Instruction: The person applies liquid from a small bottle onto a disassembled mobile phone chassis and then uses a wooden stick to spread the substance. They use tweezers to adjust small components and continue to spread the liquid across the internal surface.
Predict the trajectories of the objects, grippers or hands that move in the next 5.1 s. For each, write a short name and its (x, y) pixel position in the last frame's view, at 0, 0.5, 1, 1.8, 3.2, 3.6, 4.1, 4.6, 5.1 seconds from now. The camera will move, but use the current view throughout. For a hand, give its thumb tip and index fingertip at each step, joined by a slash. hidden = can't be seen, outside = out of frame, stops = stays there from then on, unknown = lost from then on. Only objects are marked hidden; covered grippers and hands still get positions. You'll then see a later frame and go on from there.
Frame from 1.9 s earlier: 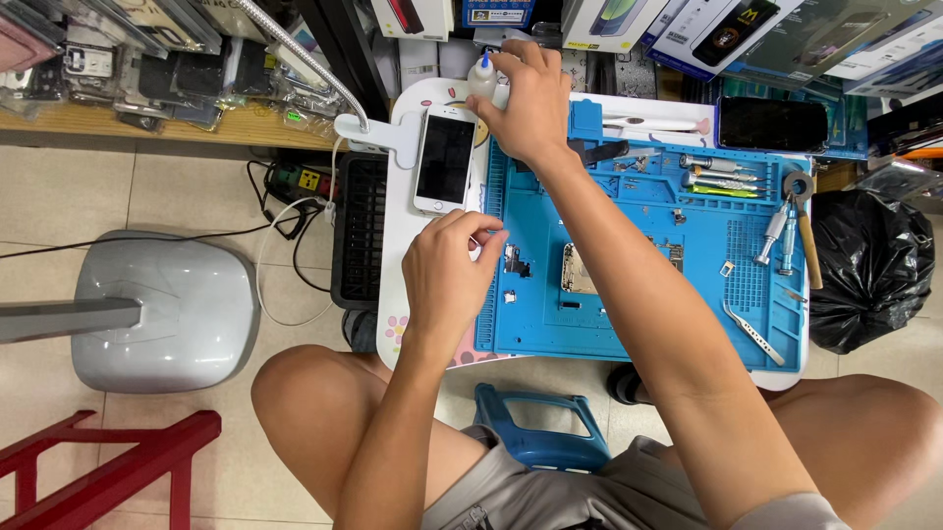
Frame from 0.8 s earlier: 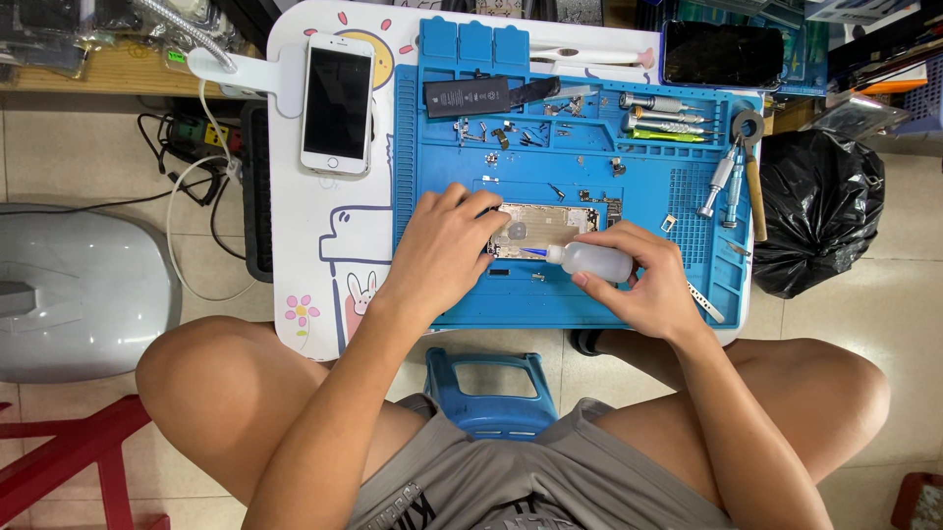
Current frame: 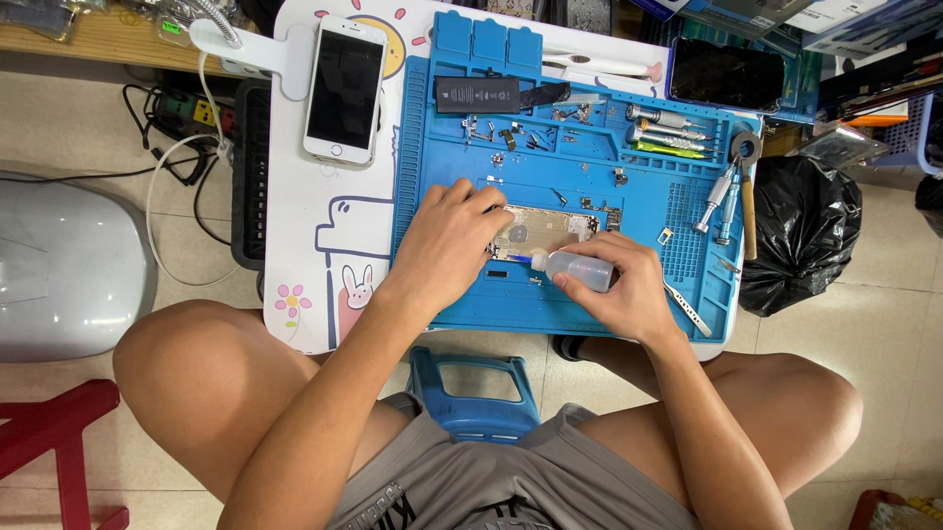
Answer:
small clear squeeze bottle with blue nozzle: (575, 268) (572, 263) (570, 266) (583, 265) (574, 247) (575, 249) (576, 241) (579, 237) (585, 235)
left hand: (488, 247)/(501, 228) (487, 248)/(501, 225) (484, 250)/(500, 228) (490, 248)/(503, 223) (475, 255)/(519, 192) stops
right hand: (554, 277)/(560, 253) (552, 272)/(558, 250) (549, 274)/(555, 250) (561, 272)/(568, 253) (556, 254)/(565, 237) (553, 255)/(562, 239) (553, 243)/(563, 229) (557, 234)/(566, 225) (561, 235)/(573, 225)

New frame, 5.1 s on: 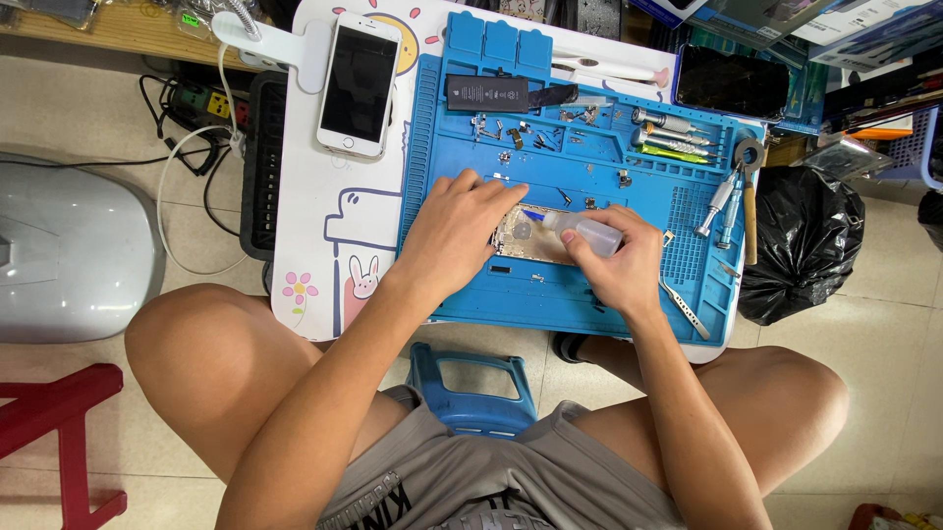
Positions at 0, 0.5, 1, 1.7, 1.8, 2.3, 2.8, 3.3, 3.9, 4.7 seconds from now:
small clear squeeze bottle with blue nozzle: (586, 233) (580, 236) (576, 244) (592, 236) (562, 246) (346, 188) (333, 176) stops
wooden-handled scraper tool: (750, 219) (750, 219) (750, 219) (750, 219) (750, 219) (750, 219) (755, 212) (754, 208) (580, 262) (562, 256)
left hand: (484, 248)/(524, 192) (484, 248)/(524, 192) (484, 250)/(525, 196) (553, 269)/(546, 196) (578, 279)/(573, 222) (386, 197)/(362, 156) (377, 208)/(320, 141) (506, 241)/(501, 230) (498, 253)/(523, 211) unknown
right hand: (563, 232)/(575, 223) (557, 237)/(567, 225) (555, 247)/(565, 235) (593, 251)/(589, 218) (557, 266)/(575, 232) (655, 231)/(664, 212) (775, 216)/(771, 213) (750, 222)/(760, 224) (585, 261)/(579, 251) (559, 254)/(559, 247)

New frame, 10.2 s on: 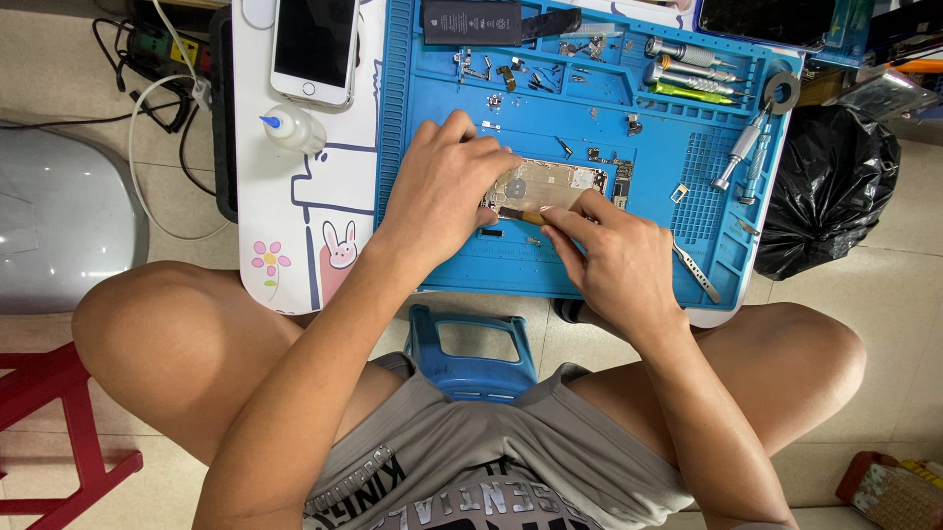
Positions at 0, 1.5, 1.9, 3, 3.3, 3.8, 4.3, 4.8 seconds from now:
right hand: (550, 222)/(547, 219) (567, 219)/(566, 214) (554, 215)/(553, 210) (560, 215)/(559, 213) (555, 220)/(554, 216) (551, 218)/(549, 214) (546, 225)/(544, 220) (563, 213)/(559, 209)

